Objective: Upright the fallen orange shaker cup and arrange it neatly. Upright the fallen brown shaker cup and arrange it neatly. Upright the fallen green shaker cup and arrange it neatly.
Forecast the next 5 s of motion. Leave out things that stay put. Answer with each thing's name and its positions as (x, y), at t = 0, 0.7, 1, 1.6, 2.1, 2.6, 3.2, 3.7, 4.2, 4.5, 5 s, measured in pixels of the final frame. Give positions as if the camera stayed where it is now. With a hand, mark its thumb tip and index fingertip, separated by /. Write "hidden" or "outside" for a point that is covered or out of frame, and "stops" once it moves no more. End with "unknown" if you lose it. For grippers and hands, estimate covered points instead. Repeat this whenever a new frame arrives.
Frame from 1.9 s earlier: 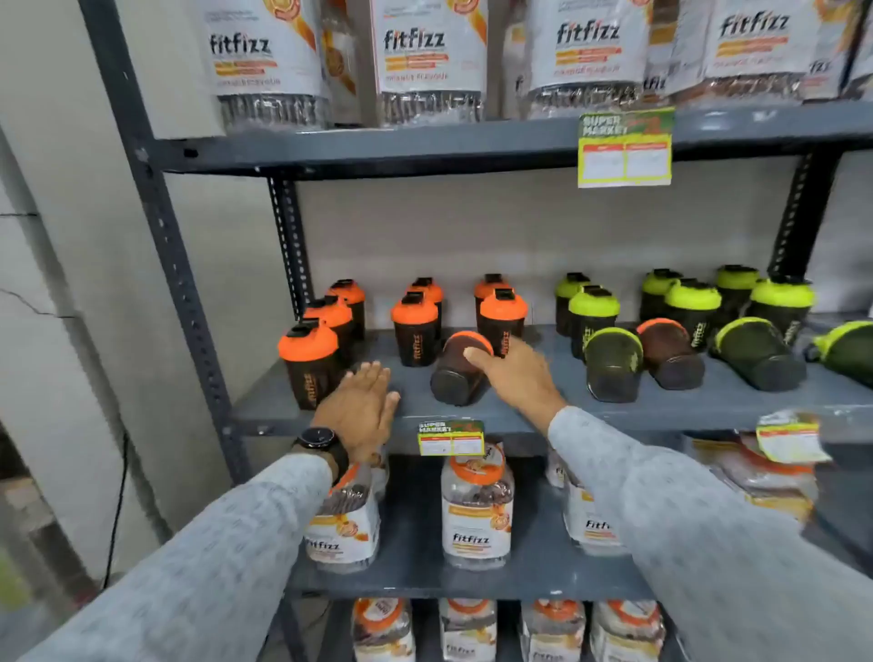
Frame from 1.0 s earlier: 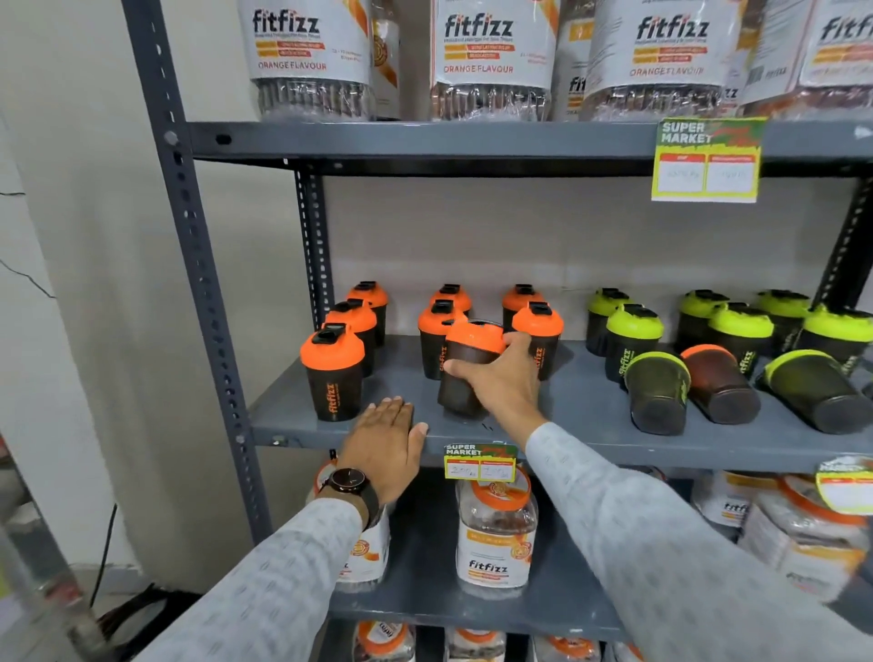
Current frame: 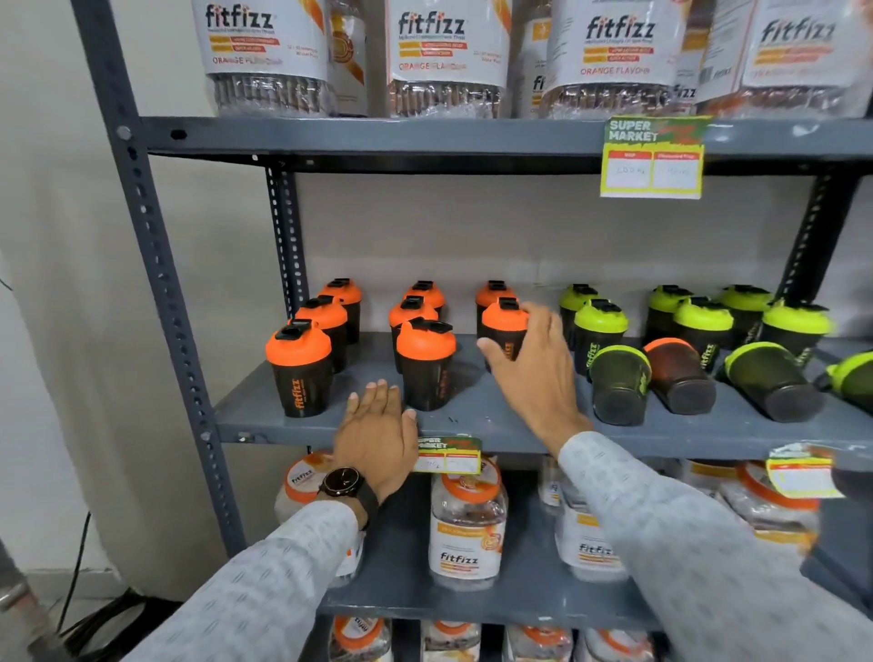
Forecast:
orange-lidded brown shaker cup: (679, 375) (680, 374) (679, 374) (592, 312) (533, 364) stops
green-lidded dark shaker cup: (619, 384) (619, 384) (619, 384) (619, 384) (619, 384) (619, 384) (623, 384) (628, 353) (621, 370) stops
left hand: (405, 410)/(391, 390) (509, 430)/(492, 406) (505, 434)/(491, 410) (507, 431)/(495, 403) (503, 430)/(494, 401) (503, 433)/(492, 408) (505, 433)/(494, 405) (505, 434)/(493, 406) (504, 432)/(494, 403) (512, 425)/(493, 390) (758, 425)/(722, 389)
right hand: (483, 344)/(522, 312) (673, 349)/(712, 360) (661, 367)/(682, 374) (569, 335)/(592, 325) (504, 391)/(552, 370) (545, 387)/(569, 345) (603, 360)/(624, 374) (612, 350)/(653, 337) (601, 385)/(655, 352) (615, 385)/(677, 350) (809, 346)/(828, 330)

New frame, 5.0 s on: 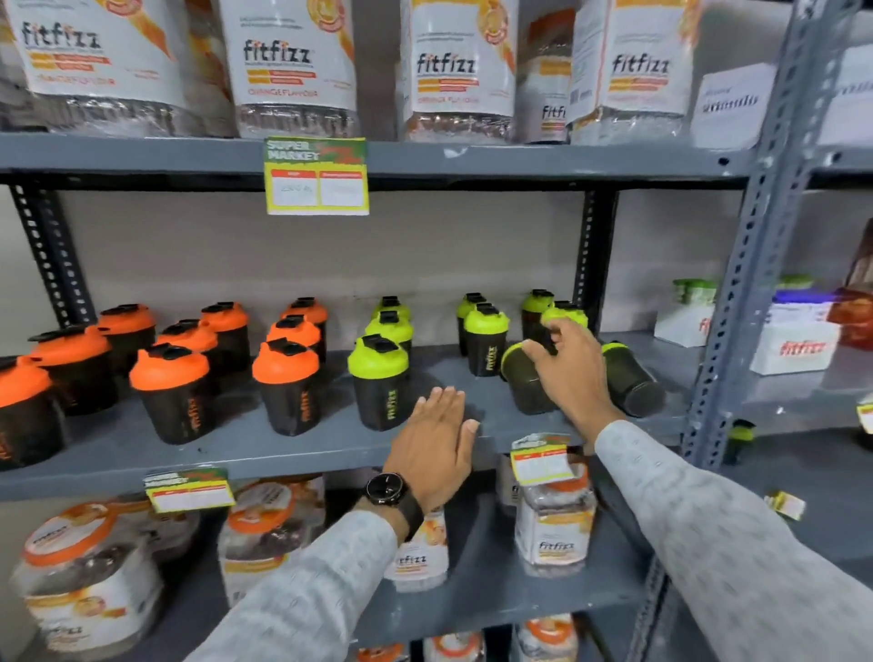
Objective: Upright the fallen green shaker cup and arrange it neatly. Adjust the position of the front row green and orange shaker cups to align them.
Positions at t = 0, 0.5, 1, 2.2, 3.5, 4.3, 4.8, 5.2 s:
green-lidded dark shaker cup: (528, 378) (531, 377) (536, 341) (522, 369) (522, 369) (524, 364) (518, 364) (513, 364)
green-lidded dark shaker cup: (629, 379) (629, 379) (629, 379) (623, 380) (607, 365) (603, 364) (600, 363) (596, 360)
left hand: (471, 423)/(459, 392) (476, 418)/(453, 401) (475, 418)/(454, 400) (478, 419)/(455, 401) (478, 418)/(456, 401) (562, 391)/(489, 364) (553, 388)/(500, 365) (544, 391)/(499, 361)
right hand: (525, 345)/(547, 329) (515, 353)/(534, 367) (520, 338)/(558, 322) (615, 349)/(643, 358) (594, 375)/(634, 353) (592, 388)/(644, 353) (591, 387)/(620, 362) (584, 384)/(621, 357)

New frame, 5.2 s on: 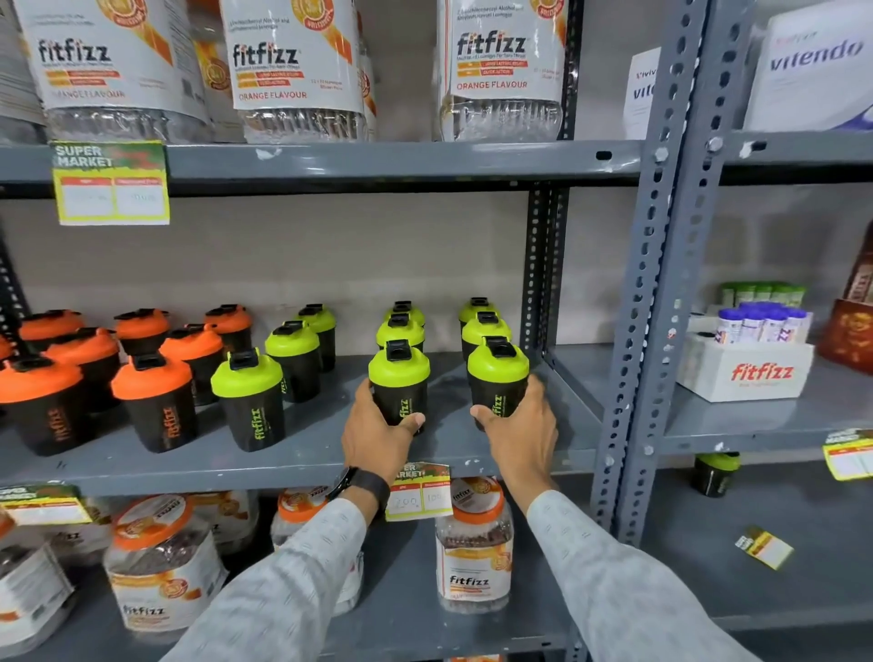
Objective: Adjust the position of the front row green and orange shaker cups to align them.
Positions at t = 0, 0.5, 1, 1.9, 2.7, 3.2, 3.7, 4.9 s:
green-lidded dark shaker cup: (250, 400) (250, 400) (250, 400) (250, 400) (251, 395) (265, 394) stops
left hand: (423, 415)/(380, 380) (434, 411)/(372, 384) (426, 413)/(375, 384) (311, 428)/(275, 403) (193, 413)/(116, 399) (163, 420)/(117, 394) (158, 423)/(113, 391) (157, 429)/(108, 408)
right hand: (472, 409)/(523, 378) (468, 415)/(523, 378) (473, 414)/(515, 385) (410, 435)/(440, 412) (201, 425)/(274, 373) (223, 424)/(285, 382) (224, 421)/(289, 383) (227, 428)/(286, 395)

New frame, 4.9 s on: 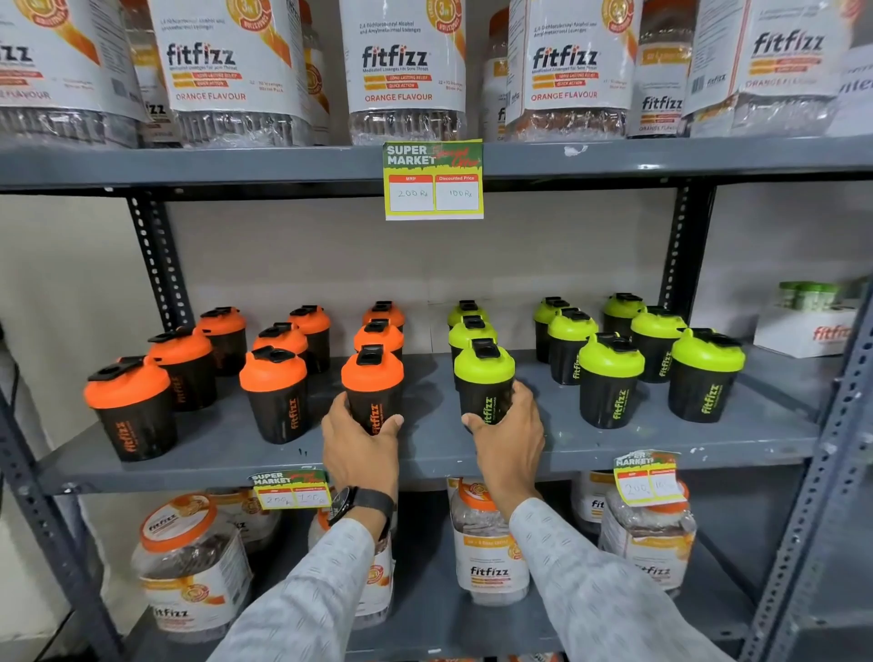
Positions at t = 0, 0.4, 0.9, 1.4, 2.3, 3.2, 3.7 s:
orange-lidded dark shaker cup: (276, 393) (276, 393) (276, 393) (276, 393) (260, 396) (247, 398) (247, 397)
orange-lidded dark shaker cup: (132, 408) (132, 408) (132, 408) (132, 408) (155, 403) stops
left hand: (400, 417)/(351, 397) (397, 420)/(351, 396) (395, 423)/(337, 395) (201, 437)/(158, 418) (151, 427)/(102, 402) stops
right hand: (463, 416)/(511, 385) (460, 417)/(508, 387) (465, 418)/(523, 383) (322, 437)/(340, 416) (228, 430)/(282, 397) (208, 429)/(267, 404) (206, 432)/(274, 400)

